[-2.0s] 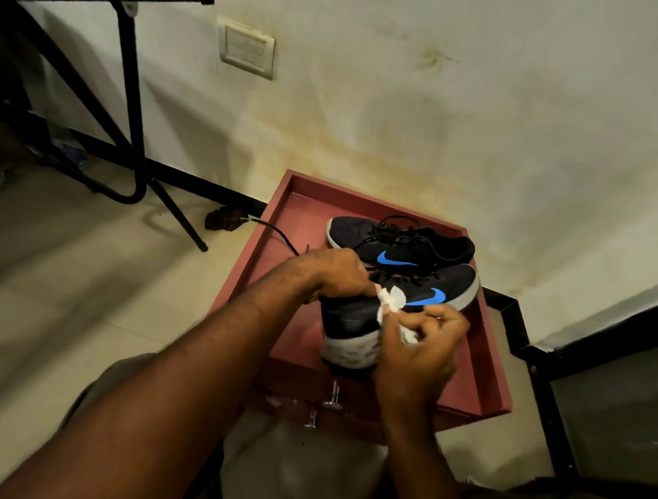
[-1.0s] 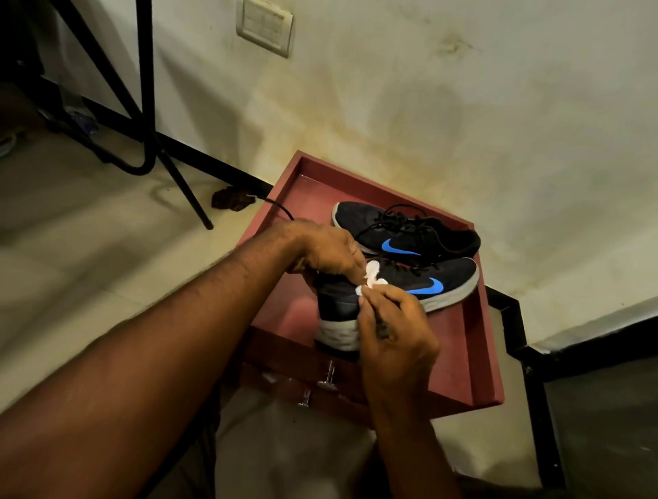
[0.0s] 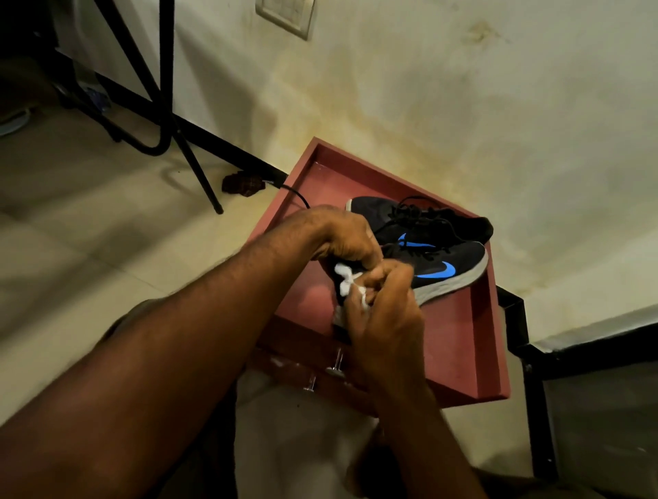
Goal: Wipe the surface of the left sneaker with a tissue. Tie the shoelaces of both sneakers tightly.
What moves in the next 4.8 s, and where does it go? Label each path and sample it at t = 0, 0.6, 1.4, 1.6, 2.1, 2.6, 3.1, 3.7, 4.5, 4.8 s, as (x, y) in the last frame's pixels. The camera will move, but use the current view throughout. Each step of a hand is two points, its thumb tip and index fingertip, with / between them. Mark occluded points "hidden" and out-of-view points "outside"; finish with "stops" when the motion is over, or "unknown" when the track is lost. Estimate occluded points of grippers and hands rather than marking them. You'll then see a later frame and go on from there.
black sneaker with blue swoosh: (411, 276) (399, 279) (387, 309) (388, 305) (391, 305) (386, 297) (364, 221) (365, 250) (373, 279) (386, 276)
black sneaker with blue swoosh: (422, 226) (422, 226) (422, 226) (422, 226) (422, 226) (422, 226) (442, 236) (457, 282) (455, 313) (455, 313)
crumpled white tissue: (350, 281) (393, 284) (464, 303) (475, 315) (501, 313) (482, 328) (488, 384) stops
left hand: (370, 274)/(378, 277) (386, 272)/(384, 274) (371, 284)/(376, 288) (380, 275)/(391, 244) (377, 275)/(372, 263) (356, 305)/(333, 278) (352, 224)/(321, 211) (406, 283)/(391, 268) (378, 241)/(368, 246) (376, 184)/(359, 201)
right hand: (357, 286)/(370, 285) (382, 287)/(407, 283) (452, 316)/(485, 306) (460, 324)/(486, 320) (477, 311)/(492, 307) (472, 335)/(474, 334) (454, 258)/(460, 243) (412, 301)/(429, 295) (392, 246)/(389, 253) (534, 203)/(521, 199)

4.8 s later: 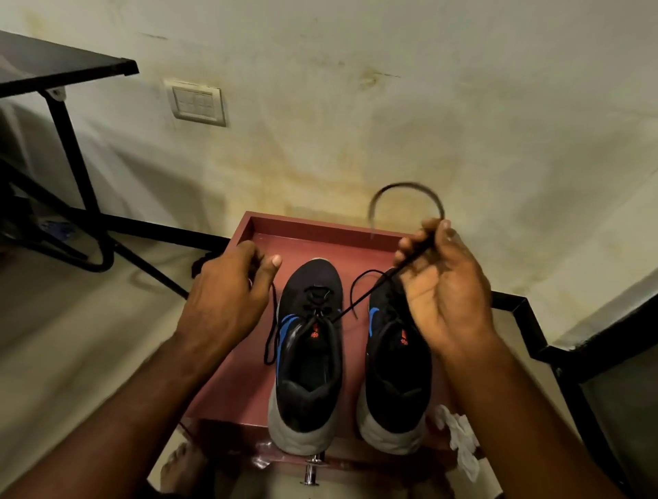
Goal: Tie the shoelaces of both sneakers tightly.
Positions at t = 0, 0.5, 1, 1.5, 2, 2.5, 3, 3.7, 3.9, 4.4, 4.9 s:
black sneaker with blue swoosh: (307, 352) (308, 355) (308, 361) (297, 387) (276, 400) (297, 370) (305, 356) (314, 357) stops
left hand: (278, 253)/(269, 274) (317, 305)/(306, 317) (341, 266)/(348, 257) (367, 239)/(373, 278) outside (310, 219)/(329, 234) (326, 285)/(308, 311) (349, 285)/(346, 241) (334, 303)/(340, 268) (315, 286)/(316, 308) (323, 283)/(324, 307)
right hand: (441, 227)/(425, 228) (358, 294)/(383, 326) (321, 296)/(315, 303) (477, 15)/(440, 26) (318, 166)/(288, 200) (424, 154)/(435, 138) (347, 279)/(330, 289) (332, 298)/(324, 295) (342, 292)/(352, 280) (341, 305)/(329, 283) (335, 309)/(351, 324)

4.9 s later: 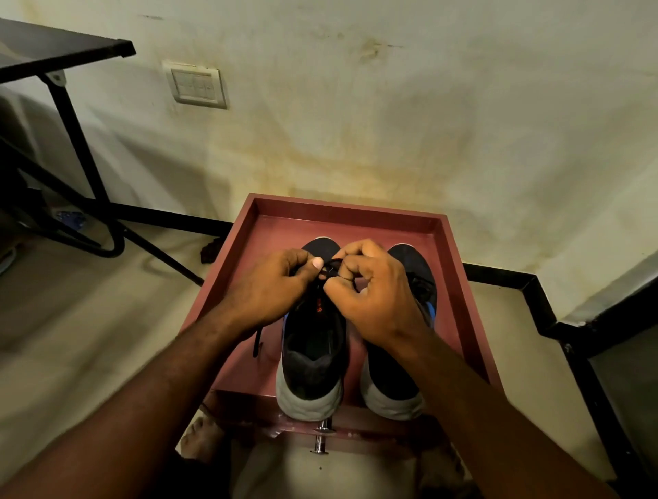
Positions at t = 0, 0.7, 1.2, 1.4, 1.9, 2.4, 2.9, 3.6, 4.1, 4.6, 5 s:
left hand: (323, 257)/(326, 281) (308, 248)/(304, 277) (311, 264)/(309, 266) (293, 277)/(288, 273) (296, 245)/(308, 259) (336, 273)/(316, 248) (329, 276)/(328, 263) (324, 272)/(330, 279) (311, 272)/(318, 271) (262, 299)/(258, 286) (292, 276)/(264, 290)
right hand: (336, 282)/(351, 296) (364, 256)/(372, 240) (369, 245)/(361, 254) (414, 242)/(413, 270) (424, 220)/(422, 251) (353, 249)/(338, 244) (336, 277)/(340, 259) (341, 261)/(341, 255) (333, 264)/(335, 263) (381, 282)/(391, 292) (404, 248)/(408, 264)

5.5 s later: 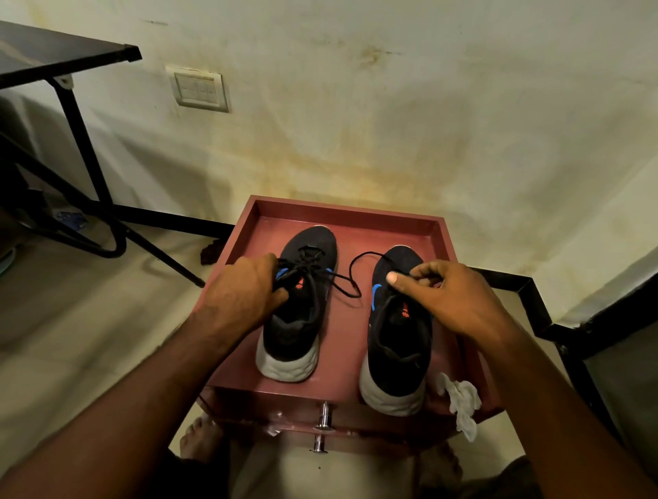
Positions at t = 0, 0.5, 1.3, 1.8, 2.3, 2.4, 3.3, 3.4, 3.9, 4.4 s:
black sneaker with blue swoosh: (298, 300) (299, 273) (283, 310) (277, 303) stops
black sneaker with blue swoosh: (398, 327) (396, 324) (398, 328) (399, 325) (408, 329) (412, 328) (423, 324) stops
left hand: (283, 285)/(271, 276) (292, 257)/(284, 246) (264, 303)/(265, 284) (388, 283)/(364, 299) (391, 259)/(395, 250) (397, 257)/(399, 250) (381, 245)/(395, 230) (380, 241)/(391, 226) (402, 282)/(396, 245) (385, 263)/(379, 275)
right hand: (387, 274)/(409, 278) (408, 329)/(417, 316) (410, 328)/(418, 321) (397, 277)/(402, 288) (389, 281)/(380, 283) (385, 283)/(373, 288) (368, 281)/(358, 283) (383, 268)/(370, 271) (396, 255)/(391, 258) (405, 274)/(398, 272)

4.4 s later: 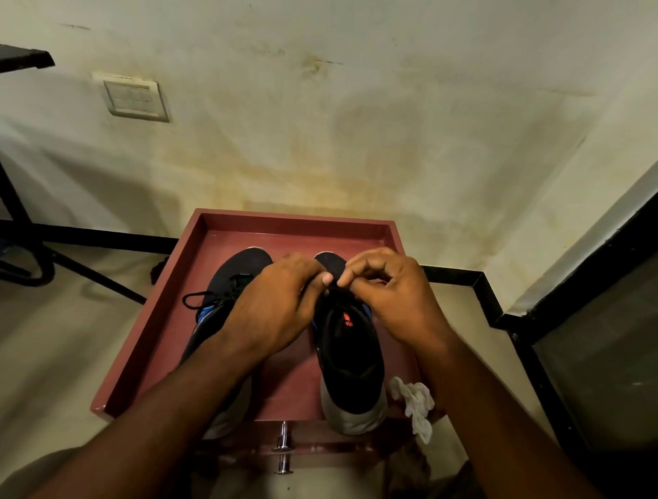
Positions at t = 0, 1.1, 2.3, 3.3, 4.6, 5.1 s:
left hand: (328, 272)/(324, 285) (328, 260)/(327, 285) (339, 278)/(333, 265) (341, 289)/(341, 285) (285, 283)/(265, 278) (208, 394)/(218, 359)
right hand: (351, 281)/(342, 281) (340, 289)/(335, 276) (355, 269)/(346, 259) (350, 281)/(353, 274) (385, 278)/(395, 292) (340, 384)/(345, 375)

